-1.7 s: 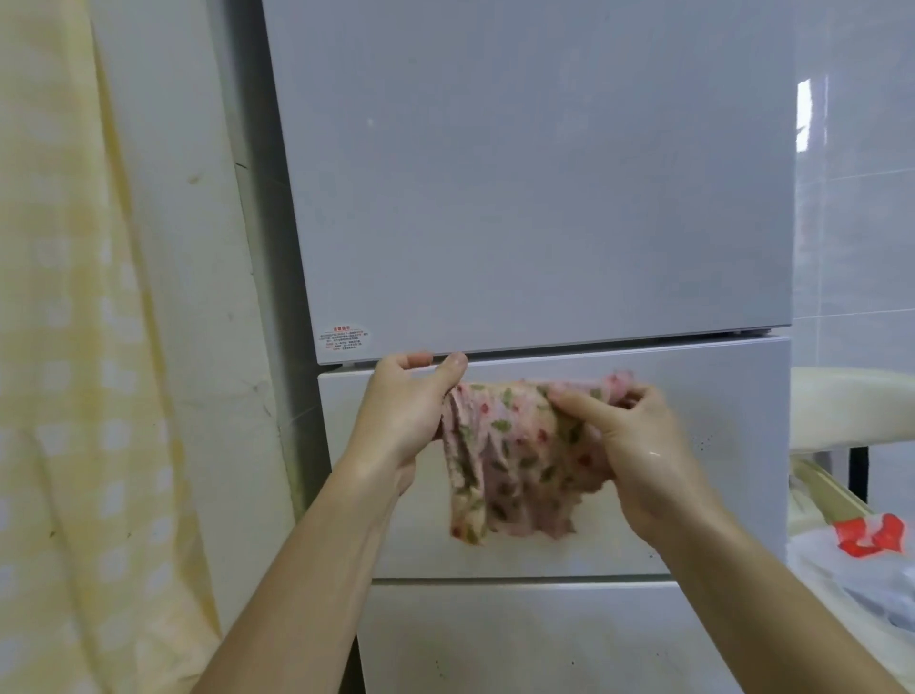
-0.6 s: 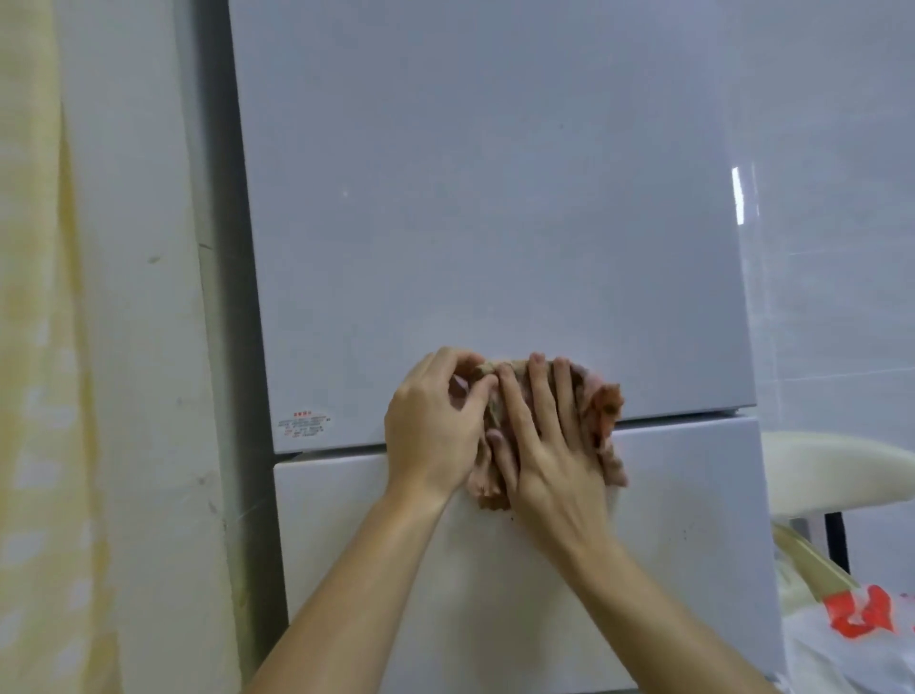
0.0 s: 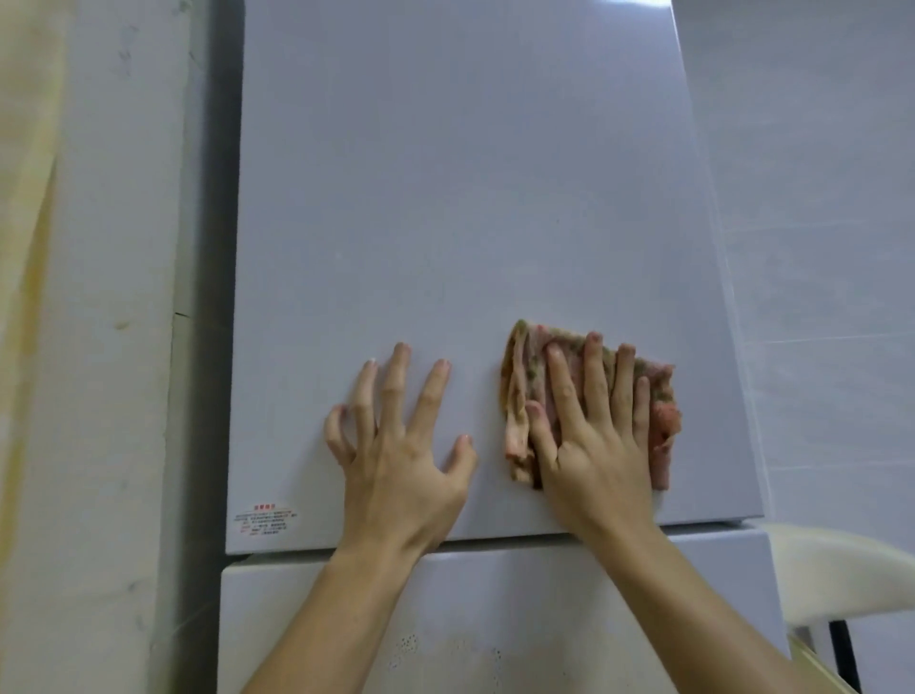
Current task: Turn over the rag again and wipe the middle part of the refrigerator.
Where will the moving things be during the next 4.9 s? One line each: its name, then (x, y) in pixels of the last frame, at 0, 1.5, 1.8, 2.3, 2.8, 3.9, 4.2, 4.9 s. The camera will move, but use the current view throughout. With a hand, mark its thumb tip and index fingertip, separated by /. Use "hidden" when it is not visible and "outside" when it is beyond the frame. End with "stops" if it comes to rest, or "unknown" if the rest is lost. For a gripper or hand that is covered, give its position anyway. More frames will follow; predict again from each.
pink leaf-patterned rag: (586, 405) (592, 283) (580, 188) (572, 182) (572, 357) (483, 266) (459, 255) (425, 220)
left hand: (464, 436)/(441, 364) (494, 342)/(485, 287) (467, 287)/(461, 245) (474, 264)/(467, 233) (461, 330)/(453, 276) (359, 398)/(347, 332) (357, 397)/(347, 333) (311, 320)/(311, 293)
right hand: (539, 401)/(566, 344) (557, 283)/(570, 239) (546, 191)/(566, 151) (543, 181)/(565, 142) (548, 375)/(549, 323) (421, 271)/(449, 221) (413, 256)/(427, 215) (362, 210)/(393, 162)

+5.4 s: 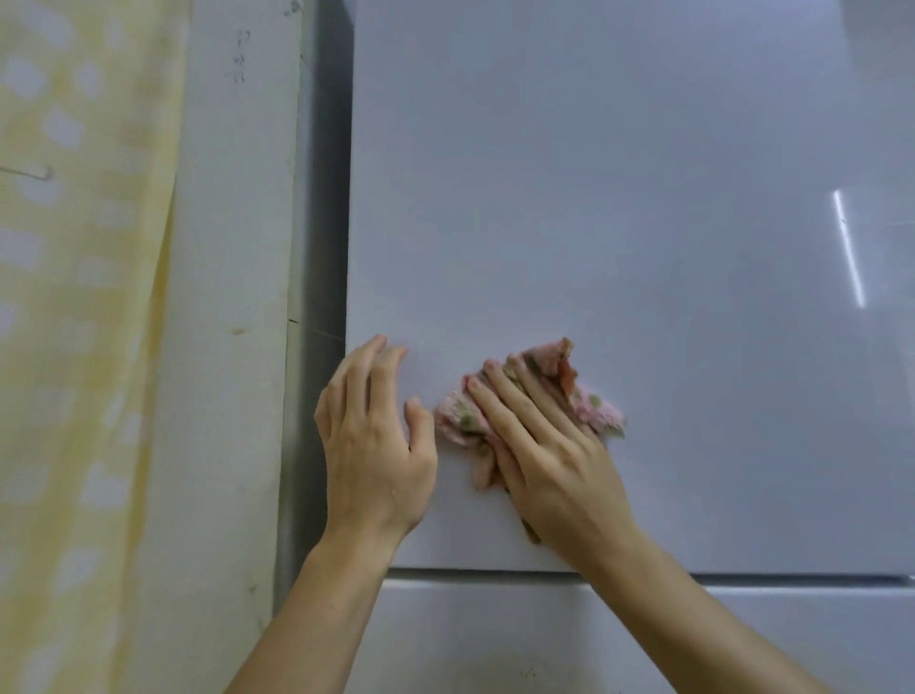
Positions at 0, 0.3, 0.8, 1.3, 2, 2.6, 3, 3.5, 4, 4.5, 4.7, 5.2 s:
pink leaf-patterned rag: (529, 415) (582, 367) (484, 412) (721, 461) (589, 482) (646, 514) outside (788, 466) (430, 455) (443, 563) (512, 633) outside
left hand: (409, 399)/(398, 349) (414, 408)/(408, 352) (401, 412)/(397, 359) (478, 462)/(459, 397) (469, 476)/(459, 411) (516, 493)/(484, 434) (582, 490)/(537, 428) (485, 494)/(463, 428) (336, 518)/(310, 450) (368, 565)/(366, 501) (459, 614)/(481, 600) outside
right hand: (503, 420)/(487, 372) (549, 355)/(557, 318) (453, 429)/(450, 376) (691, 464)/(700, 411) (543, 494)/(565, 437) (628, 539)/(621, 473) (911, 522)/outside (721, 454)/(751, 403) (384, 482)/(400, 414) (417, 592)/(399, 534) (487, 663)/(483, 580) outside/(652, 664)

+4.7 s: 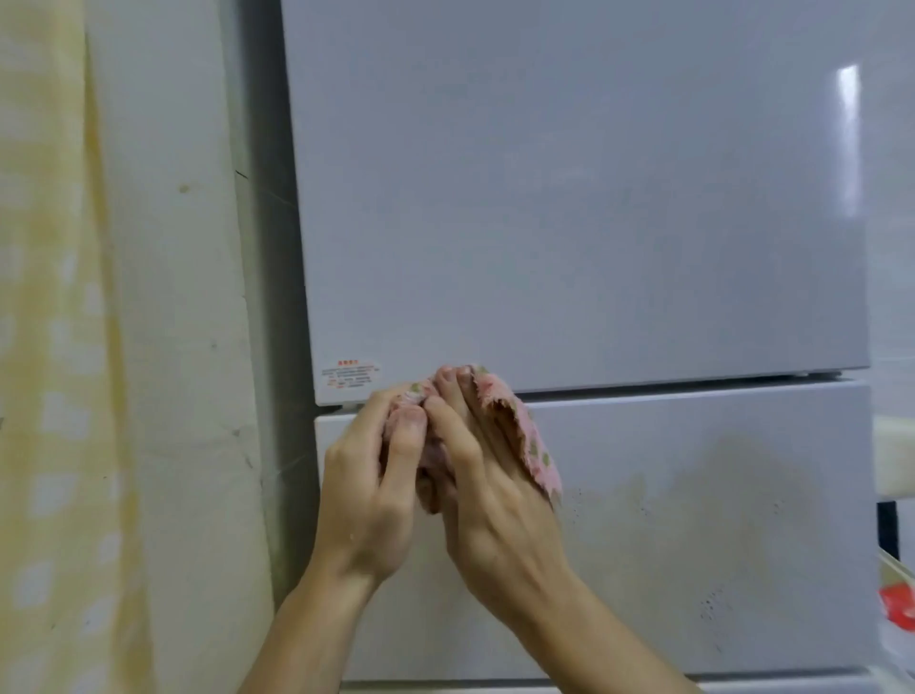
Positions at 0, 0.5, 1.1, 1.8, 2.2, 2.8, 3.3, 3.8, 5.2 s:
pink leaf-patterned rag: (469, 426) (589, 585) (599, 661) outside outside outside (615, 670) (663, 684) (704, 689)
left hand: (416, 406)/(439, 403) (578, 522)/(611, 511) (618, 545)/(610, 579) (660, 575)/(693, 597) (653, 605)/(655, 632) (630, 628)/(668, 648) (580, 557)/(637, 551) (506, 534)/(553, 556) (514, 605)/(525, 589)
right hand: (449, 457)/(441, 387) (599, 553)/(595, 443) (650, 678)/(664, 643) (690, 620)/(708, 661) (705, 598)/(714, 625) (712, 568)/(692, 553) (698, 677)/outside (799, 669)/(807, 596) (798, 526)/(811, 491)

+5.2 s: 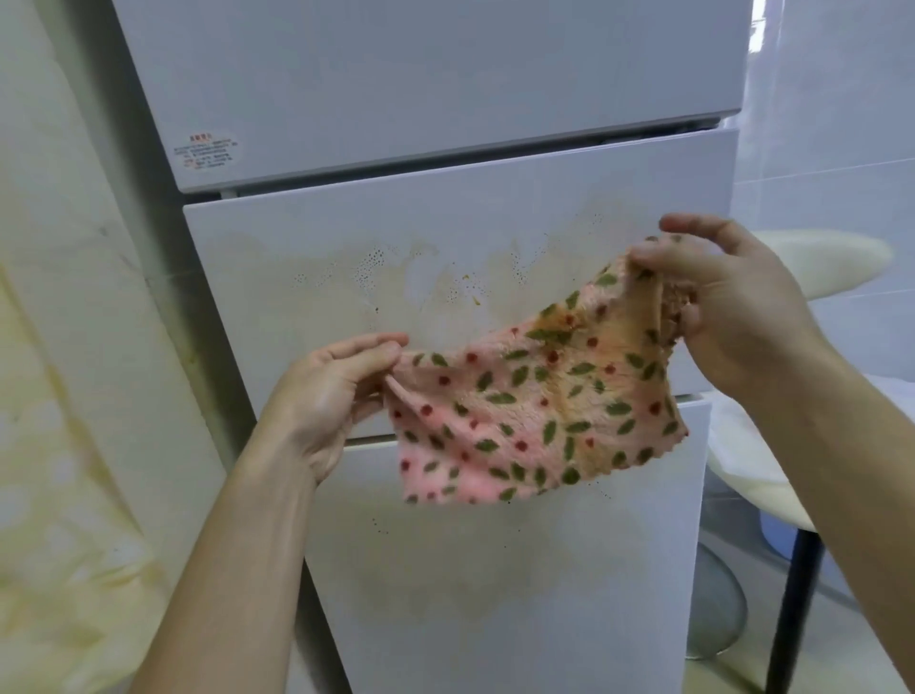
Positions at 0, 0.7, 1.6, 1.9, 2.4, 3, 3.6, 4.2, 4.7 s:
pink leaf-patterned rag: (546, 393) (496, 375) (634, 446) (596, 462) (541, 420) (552, 432) (528, 429) (528, 342) (499, 180)
left hand: (396, 357)/(407, 345) (339, 306)/(332, 289) (589, 404)/(588, 397) (584, 418)/(592, 423) (507, 340)/(534, 344) (497, 381)/(499, 341) (484, 316)/(550, 370) (489, 310)/(493, 313) (406, 143)/(405, 125)
right hand: (635, 253)/(654, 224) (610, 336)/(607, 300) (549, 311)/(533, 284) (612, 310)/(591, 272) (623, 333)/(548, 397) (588, 358)/(592, 360) (530, 367)/(509, 366) (539, 282)/(582, 282) (477, 207)/(484, 131)

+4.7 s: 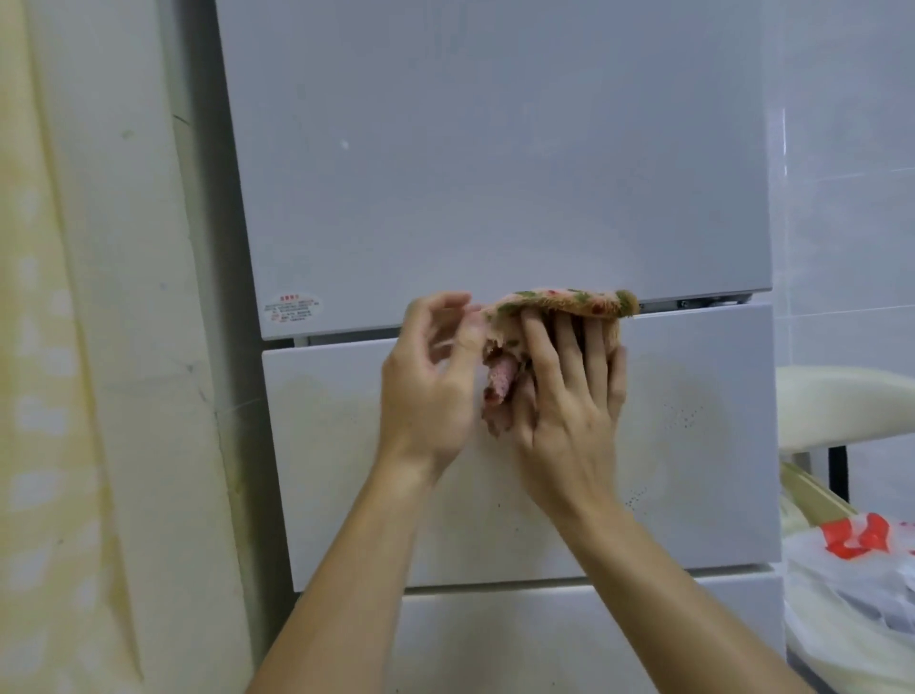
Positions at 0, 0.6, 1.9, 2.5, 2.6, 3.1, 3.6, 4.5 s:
pink leaf-patterned rag: (550, 348) (479, 268) (577, 263) (395, 299) (395, 321) (378, 462) (317, 387) (309, 396)
left hand: (470, 320)/(470, 305) (318, 326)/(294, 284) (318, 340)/(270, 282) (298, 355)/(274, 292) (296, 352)/(275, 293) (250, 421)/(227, 369) (234, 422)/(202, 372) (218, 437)/(204, 386)
right hand: (529, 370)/(538, 307) (442, 298)/(452, 241) (546, 284)/(574, 230) (370, 329)/(370, 285) (369, 345)/(364, 305) (334, 504)/(335, 462) (261, 424)/(275, 358) (279, 418)/(269, 367)

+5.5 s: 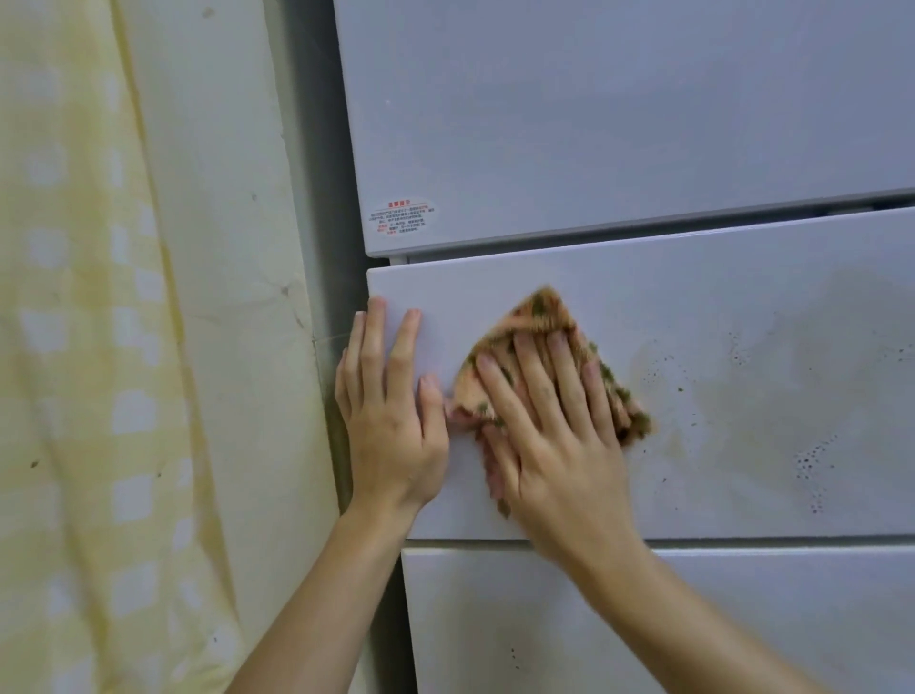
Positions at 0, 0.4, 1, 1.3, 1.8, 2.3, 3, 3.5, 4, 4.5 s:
pink leaf-patterned rag: (543, 389) (574, 400) (604, 507) (660, 308) (632, 455) (709, 287) (817, 266) (793, 494) (899, 255) outside
left hand: (422, 373)/(406, 311) (439, 379)/(432, 315) (455, 378)/(446, 313) (483, 381)/(486, 308) (498, 381)/(496, 309) (552, 374)/(560, 302) (629, 385)/(639, 304) (655, 384)/(686, 305) (694, 384)/(701, 317) (746, 397)/(764, 341)
right hand: (498, 417)/(503, 351) (528, 421)/(531, 359) (570, 529)/(557, 464) (613, 321)/(623, 254) (591, 479)/(588, 412) (665, 302)/(688, 231) (775, 287)/(793, 209) (751, 509)/(744, 440) (856, 267)/(886, 189) (882, 447)/outside

